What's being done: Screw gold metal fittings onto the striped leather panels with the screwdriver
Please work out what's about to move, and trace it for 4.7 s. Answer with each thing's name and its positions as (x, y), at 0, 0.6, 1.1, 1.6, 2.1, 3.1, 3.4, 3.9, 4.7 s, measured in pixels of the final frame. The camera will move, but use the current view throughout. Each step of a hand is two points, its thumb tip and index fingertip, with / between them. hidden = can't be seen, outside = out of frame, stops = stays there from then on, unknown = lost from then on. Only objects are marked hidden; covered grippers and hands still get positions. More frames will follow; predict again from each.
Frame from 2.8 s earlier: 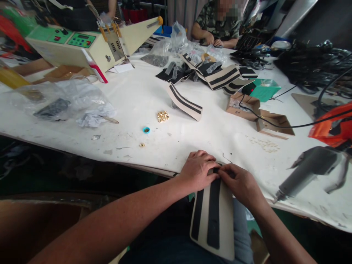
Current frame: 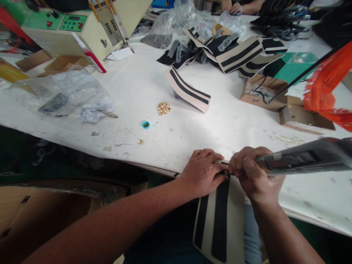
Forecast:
beige and black striped leather panel: (220, 219) (220, 220) (222, 212) (225, 217) outside (130, 213) (127, 214) (148, 208) (197, 230)
grey electric screwdriver: (294, 160) (276, 154) outside (336, 189) stops
small gold metal fitting: (141, 142) (141, 142) (141, 142) (141, 142) (141, 142) (144, 145) (145, 144) (162, 197) (204, 223)
left hand: (227, 177)/(228, 170) (226, 178)/(226, 170) (226, 177)/(228, 169) (227, 181)/(228, 172) (147, 250)/(192, 202) (112, 193)/(130, 181) (112, 198)/(130, 186) (137, 209)/(153, 195) (191, 238)/(197, 218)
right hand: (240, 160)/(245, 167) (235, 158)/(239, 171) outside/(317, 185) (261, 226)/(258, 211) unknown

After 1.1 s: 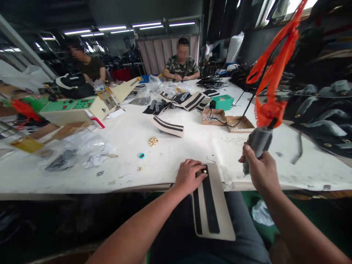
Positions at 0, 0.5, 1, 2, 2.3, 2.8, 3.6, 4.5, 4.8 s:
beige and black striped leather panel: (212, 203) (215, 205) (187, 201) (142, 219) (140, 219) (155, 202) (186, 198) (188, 200) (186, 194)
grey electric screwdriver: (256, 147) (260, 157) stops
small gold metal fitting: (140, 169) (140, 169) (140, 169) (144, 172) (144, 171) (162, 189) (190, 195) (191, 194) (187, 191)
left hand: (207, 174)/(206, 168) (207, 177)/(206, 170) (157, 193)/(179, 182) (127, 204)/(137, 198) (128, 205)/(138, 201) (148, 200)/(157, 197) (181, 198)/(186, 196) (183, 207)/(189, 196) (189, 211)/(189, 193)
right hand: (244, 147)/(244, 156) (236, 198)/(228, 186) unknown

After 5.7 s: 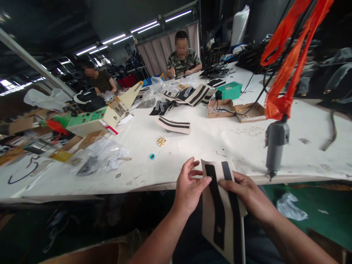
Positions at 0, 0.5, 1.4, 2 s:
beige and black striped leather panel: (223, 211) (226, 204) (233, 205) (241, 207)
left hand: (210, 177)/(196, 160) (216, 172)/(207, 158) (223, 171)/(218, 158) (224, 174)/(222, 162)
right hand: (219, 181)/(212, 177) (222, 173)/(217, 174) (228, 169)/(233, 179) (231, 171)/(234, 174)

